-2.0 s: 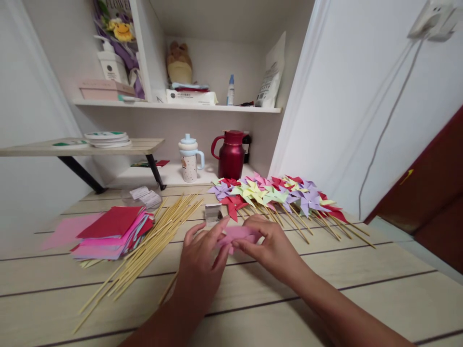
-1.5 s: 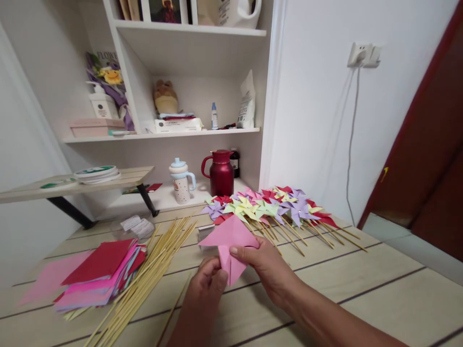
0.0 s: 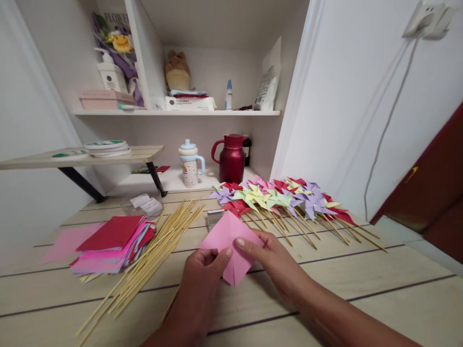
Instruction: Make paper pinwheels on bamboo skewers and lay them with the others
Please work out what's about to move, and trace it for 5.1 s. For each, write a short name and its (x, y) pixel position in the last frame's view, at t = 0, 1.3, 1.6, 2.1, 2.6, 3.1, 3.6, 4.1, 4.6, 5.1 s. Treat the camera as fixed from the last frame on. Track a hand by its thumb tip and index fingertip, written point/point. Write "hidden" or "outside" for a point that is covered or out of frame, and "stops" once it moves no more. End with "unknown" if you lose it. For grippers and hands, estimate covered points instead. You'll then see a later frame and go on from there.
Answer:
pink paper pinwheel: (231, 244) (232, 245) (232, 245) (210, 232) (221, 241) (218, 241) (220, 241) stops
left hand: (239, 248)/(235, 251) (235, 244)/(242, 242) (235, 245)/(240, 246) (212, 232)/(219, 240) (223, 240)/(228, 255) (226, 241)/(230, 252) (224, 241)/(231, 249) (226, 242)/(234, 247) stops
right hand: (237, 240)/(232, 248) (236, 242)/(236, 248) (235, 244)/(237, 250) (252, 244)/(245, 221) (238, 260)/(235, 265) (234, 255)/(234, 254) (235, 250)/(235, 255) (237, 248)/(238, 253) (235, 250)/(238, 254) (235, 247)/(243, 255)

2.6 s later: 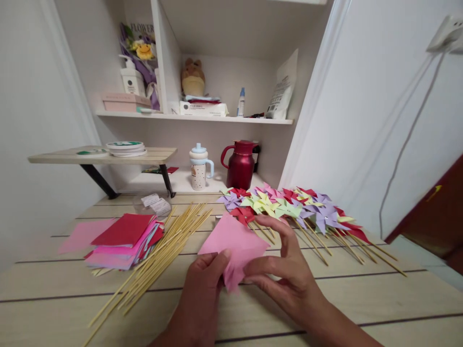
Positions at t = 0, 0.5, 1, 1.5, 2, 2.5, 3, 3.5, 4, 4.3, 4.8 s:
pink paper pinwheel: (232, 247) (229, 247) (231, 247) (232, 245) (231, 245) (233, 246) (232, 247) (243, 254) (245, 265) (258, 247) (259, 244)
left hand: (235, 246)/(240, 262) (238, 248)/(241, 259) (236, 248)/(242, 256) (238, 249)/(245, 255) (236, 249)/(242, 255) (238, 251)/(244, 256) (238, 252)/(241, 265) (239, 260)/(241, 258) (241, 264)/(244, 269) (235, 254)/(221, 234) (254, 262)/(246, 245)
right hand: (249, 269)/(246, 273) (245, 262)/(245, 262) (246, 258)/(246, 262) (249, 256)/(249, 260) (246, 258)/(249, 262) (246, 255)/(253, 263) (245, 256)/(251, 258) (252, 262)/(251, 245) (249, 266)/(254, 269) (255, 249)/(254, 245) (262, 248)/(256, 240)

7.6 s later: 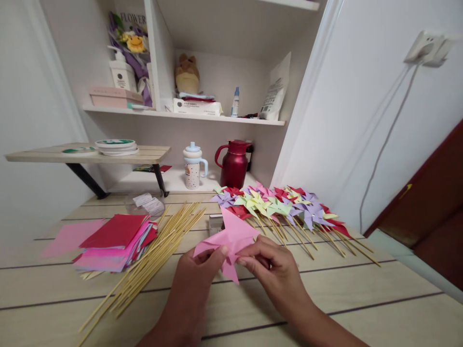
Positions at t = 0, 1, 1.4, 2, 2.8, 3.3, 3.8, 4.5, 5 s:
pink paper pinwheel: (230, 243) (231, 243) (244, 252) (247, 266) (249, 242) (247, 248) (243, 250) (208, 234) (223, 246)
left hand: (228, 247)/(229, 253) (233, 251)/(229, 243) (233, 257)/(236, 260) (234, 270)/(244, 269) (251, 260)/(237, 239) (246, 255)/(239, 245) (243, 252)/(238, 245) (208, 228)/(210, 226) (221, 237)/(227, 231)
right hand: (239, 258)/(238, 263) (237, 256)/(241, 258) (255, 249)/(251, 217) (247, 265)/(251, 266) (256, 242)/(249, 234) (251, 251)/(242, 236) (245, 253)/(238, 241) (251, 250)/(255, 220) (246, 264)/(235, 257)

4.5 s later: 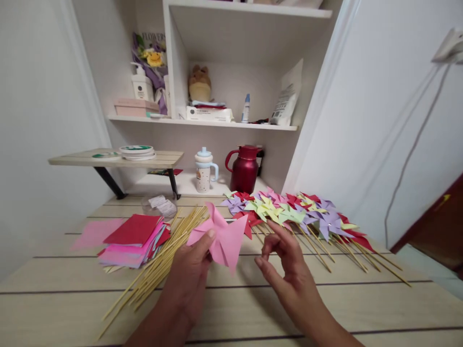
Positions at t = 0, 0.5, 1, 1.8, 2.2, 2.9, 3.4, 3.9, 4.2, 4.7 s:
pink paper pinwheel: (220, 236) (234, 249) (240, 247) (240, 247) (241, 247) (244, 252) (239, 247) stops
left hand: (219, 230)/(221, 229) (232, 240)/(238, 235) (241, 245)/(244, 242) (243, 248)/(242, 242) (245, 248)/(242, 242) (244, 250)/(239, 248) (239, 247)/(238, 244) (244, 249)/(243, 252) stops
right hand: (262, 255)/(267, 225) (257, 269)/(246, 261) (252, 261)/(252, 268) (251, 256)/(256, 269) (250, 256)/(257, 271) (265, 253)/(265, 219) (250, 272)/(259, 262) (252, 261)/(257, 267) stops

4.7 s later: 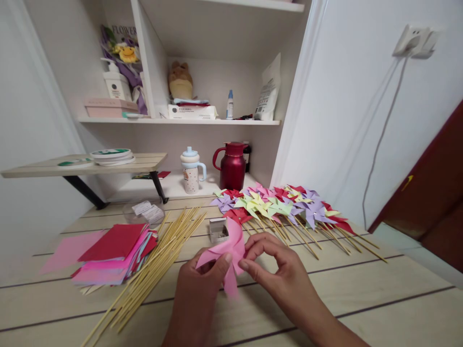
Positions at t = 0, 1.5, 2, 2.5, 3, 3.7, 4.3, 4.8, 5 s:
pink paper pinwheel: (229, 253) (249, 249) (245, 255) (245, 257) (228, 247) (197, 228) (187, 227) stops
left hand: (231, 252)/(231, 252) (241, 255)/(233, 243) (244, 259)/(240, 270) (244, 260)/(238, 276) (223, 249)/(218, 263) (196, 231)/(194, 229) (187, 230)/(189, 230) stops
right hand: (241, 260)/(248, 268) (251, 252)/(247, 247) (246, 257)/(244, 253) (245, 261)/(244, 254) (267, 227)/(260, 220) (241, 243)/(236, 245) (224, 226)/(225, 230) (219, 226)/(220, 229) (219, 229)/(219, 231)

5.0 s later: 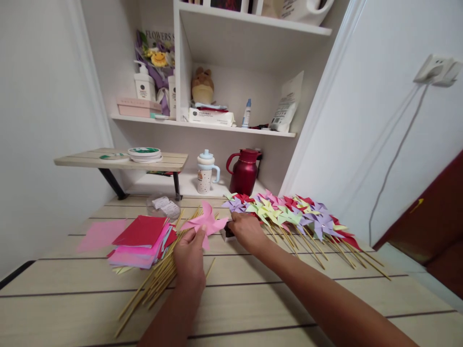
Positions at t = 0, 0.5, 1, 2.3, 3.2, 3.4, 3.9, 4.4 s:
pink paper pinwheel: (206, 224) (207, 223) (215, 224) (232, 227) (238, 230) stops
left hand: (207, 226)/(206, 228) (209, 227)/(208, 230) (216, 229)/(214, 229) (231, 230)/(230, 227) (242, 234)/(235, 231) stops
right hand: (233, 230)/(232, 231) (231, 226)/(231, 229) (244, 264)/(244, 270) (248, 259)/(243, 259) (252, 262)/(252, 266) (252, 260)/(249, 260) (251, 260)/(250, 264) (249, 258)/(247, 261)

